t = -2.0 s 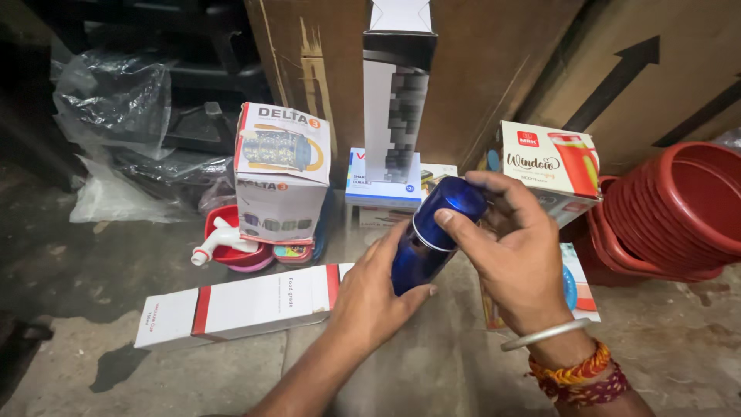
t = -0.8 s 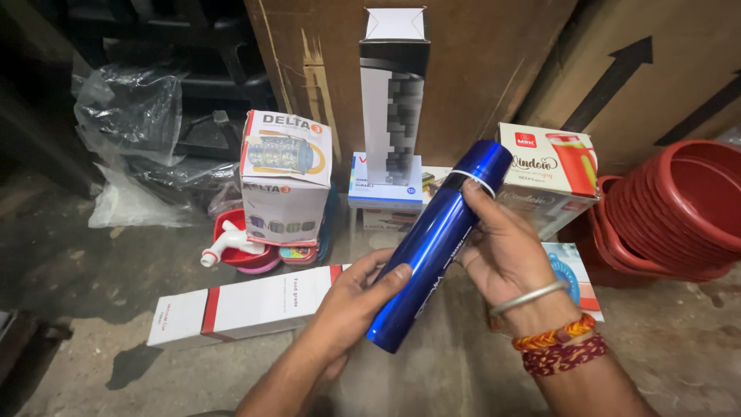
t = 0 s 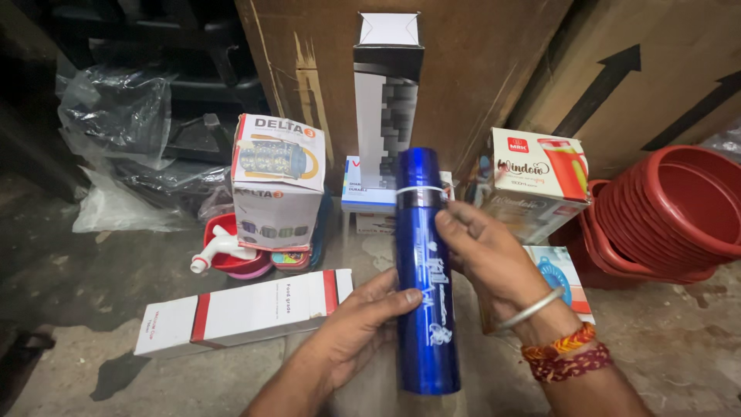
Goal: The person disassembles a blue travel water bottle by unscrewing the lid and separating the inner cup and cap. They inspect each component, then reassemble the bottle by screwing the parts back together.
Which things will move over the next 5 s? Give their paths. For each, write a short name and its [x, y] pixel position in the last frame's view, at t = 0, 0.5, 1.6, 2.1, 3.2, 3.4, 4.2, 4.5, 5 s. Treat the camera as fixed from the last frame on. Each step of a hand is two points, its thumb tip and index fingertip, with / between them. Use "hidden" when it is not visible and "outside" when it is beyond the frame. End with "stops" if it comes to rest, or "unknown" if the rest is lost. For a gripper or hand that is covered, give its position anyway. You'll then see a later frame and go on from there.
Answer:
blue travel bottle: [425, 284] [404, 247] [408, 240] [409, 247] [413, 254] [408, 258] [418, 252] [418, 246] [412, 263]
blue cup lid: [418, 170] [313, 195] [311, 239] [306, 245] [312, 242] [331, 246] [315, 234] [323, 238] [344, 250]
left hand: [417, 293]/[429, 273] [414, 278]/[403, 247] [330, 230]/[348, 225] [326, 232]/[344, 226] [334, 240]/[339, 224] [355, 249]/[359, 227] [338, 248]/[347, 225] [325, 222]/[344, 230] [356, 261]/[357, 227]
right hand: [442, 217]/[424, 210] [456, 316]/[439, 262] [413, 281]/[412, 212] [430, 277]/[432, 213] [452, 301]/[460, 231] [405, 312]/[420, 213] [467, 304]/[464, 243] [464, 289]/[463, 207] [424, 296]/[431, 248]

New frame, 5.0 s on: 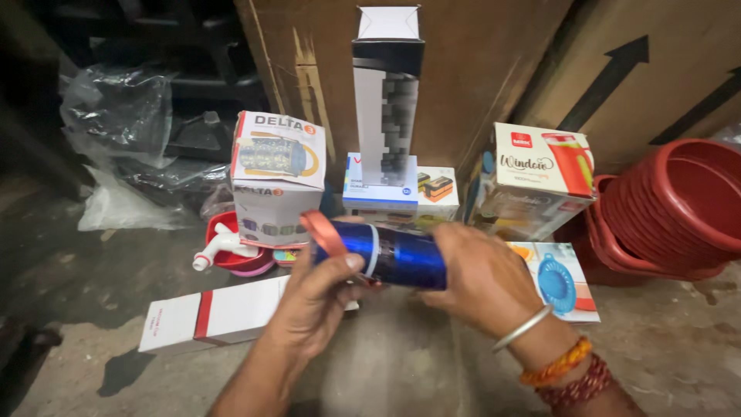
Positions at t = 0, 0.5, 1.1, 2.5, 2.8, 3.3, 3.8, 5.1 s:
blue travel bottle: [415, 259] [423, 265] [394, 284] [379, 304] [374, 296] [370, 293] [372, 292] [394, 260]
blue cup lid: [345, 246] [340, 231] [352, 167] [421, 189] [413, 175] [407, 172] [405, 173] [338, 216]
left hand: [356, 258]/[359, 223] [339, 257]/[349, 211] [353, 234]/[381, 226] [370, 236]/[405, 245] [362, 232]/[388, 210] [359, 231]/[379, 209] [358, 231]/[379, 209] [394, 257]/[386, 238]
right hand: [426, 293]/[434, 244] [464, 329]/[459, 263] [421, 273]/[422, 230] [389, 306]/[393, 277] [392, 300]/[405, 236] [391, 300]/[389, 258] [394, 280]/[406, 217] [402, 304]/[411, 240]

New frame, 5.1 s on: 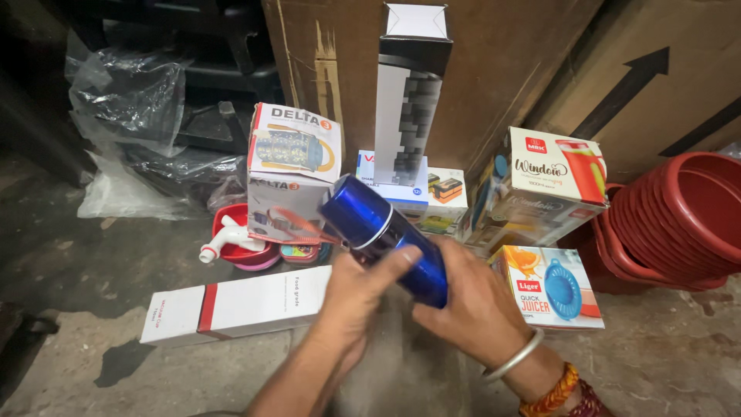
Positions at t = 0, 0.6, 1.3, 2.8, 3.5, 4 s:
blue travel bottle: [411, 257] [433, 240] [436, 253] [444, 259] [418, 247] [416, 247]
blue cup lid: [355, 211] [377, 194] [364, 229] hidden hidden hidden
left hand: [413, 254]/[403, 235] [323, 208]/[336, 210] [383, 229]/[358, 187] [433, 307]/[423, 217] [433, 289]/[401, 223] [427, 286]/[395, 220]
right hand: [417, 303]/[428, 238] [448, 286]/[456, 227] [452, 293]/[453, 228] [428, 307]/[437, 213] [420, 291]/[430, 237] [419, 284]/[436, 232]

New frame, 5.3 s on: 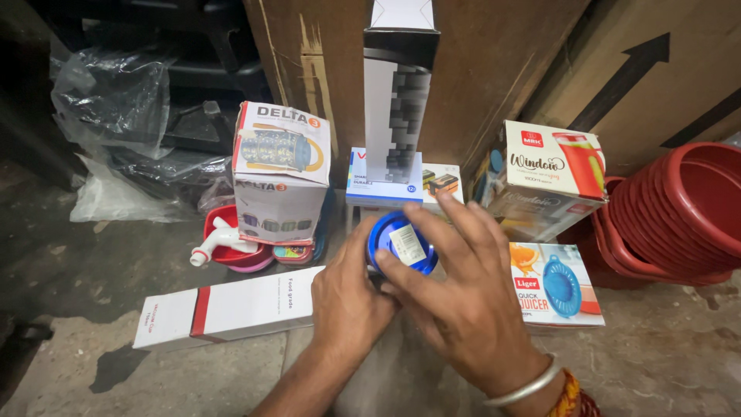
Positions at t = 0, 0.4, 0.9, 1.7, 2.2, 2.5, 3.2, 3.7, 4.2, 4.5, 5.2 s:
blue travel bottle: [402, 247] [411, 254] [409, 271] [413, 270] [409, 269] [407, 268] [396, 256] [405, 263] [406, 263] [419, 270] [430, 279]
left hand: [398, 271]/[382, 214] [397, 277]/[386, 217] [397, 296]/[394, 223] [398, 277]/[394, 220] [402, 278]/[391, 220] [397, 276]/[391, 220] [393, 278]/[375, 214] [394, 271]/[389, 218] [403, 285]/[389, 220] [403, 284]/[399, 225] [401, 303]/[417, 238]
right hand: [391, 290]/[385, 254] [387, 296]/[423, 197] [416, 312]/[402, 222] [383, 296]/[441, 235] [381, 298]/[438, 233] [383, 299]/[429, 231] [388, 300]/[386, 283] [385, 295]/[415, 242] [383, 304]/[412, 284] [385, 290]/[419, 226] [480, 210]/[440, 224]

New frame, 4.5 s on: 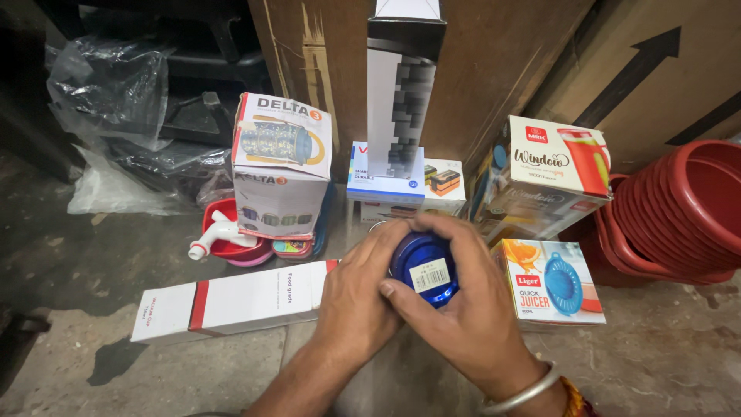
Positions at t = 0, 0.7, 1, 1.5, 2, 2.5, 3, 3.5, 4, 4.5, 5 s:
blue travel bottle: [423, 266] [434, 276] [455, 295] [456, 288] [461, 256] [489, 267] [459, 245] [399, 289] [377, 272] [379, 266] [415, 261]
blue cup lid: hidden [391, 223] [410, 193] [428, 171] [495, 127] [577, 161] [497, 126] [325, 184] [275, 186] [284, 190] [321, 226]
left hand: [406, 280]/[403, 221] [404, 299]/[421, 233] [437, 312]/[468, 282] [416, 302]/[418, 219] [444, 309]/[447, 272] [433, 271]/[463, 279] [417, 262]/[422, 275] [369, 233]/[382, 225] [339, 225]/[351, 212] [350, 233]/[352, 210] [329, 211]/[329, 220]
right hand: [388, 286]/[424, 221] [486, 206]/[444, 219] [463, 212]/[415, 232] [453, 231]/[427, 243] [468, 236]/[462, 193] [600, 175]/[513, 175] [428, 250]/[439, 238] [388, 333]/[388, 270] [428, 375]/[409, 328] [408, 364]/[411, 238] [463, 316]/[454, 258]

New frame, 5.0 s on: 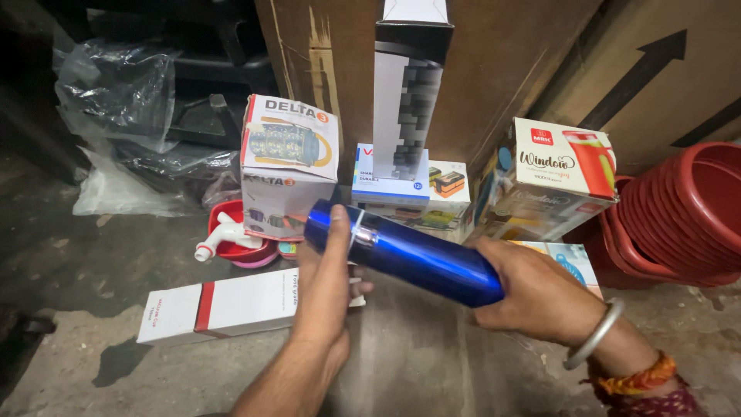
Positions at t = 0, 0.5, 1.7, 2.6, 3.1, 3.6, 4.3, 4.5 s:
blue travel bottle: [423, 262] [422, 273] [415, 274] [448, 334] [429, 323] [433, 315] [431, 298] [432, 299]
blue cup lid: [330, 227] [335, 248] [439, 255] [496, 241] [483, 235] [493, 243] [480, 233] [482, 232]
left hand: [339, 212]/[337, 221] [324, 217]/[319, 207] [447, 294]/[391, 221] [479, 361]/[477, 309] [468, 340]/[443, 276] [469, 342]/[442, 278] [460, 328]/[429, 268] [459, 329]/[432, 265]
right hand: [471, 317]/[462, 259] [478, 328]/[452, 260] [407, 307]/[421, 228] [487, 241]/[469, 213] [504, 243]/[485, 190] [485, 251]/[491, 183] [464, 266]/[474, 204] [467, 262]/[474, 188]

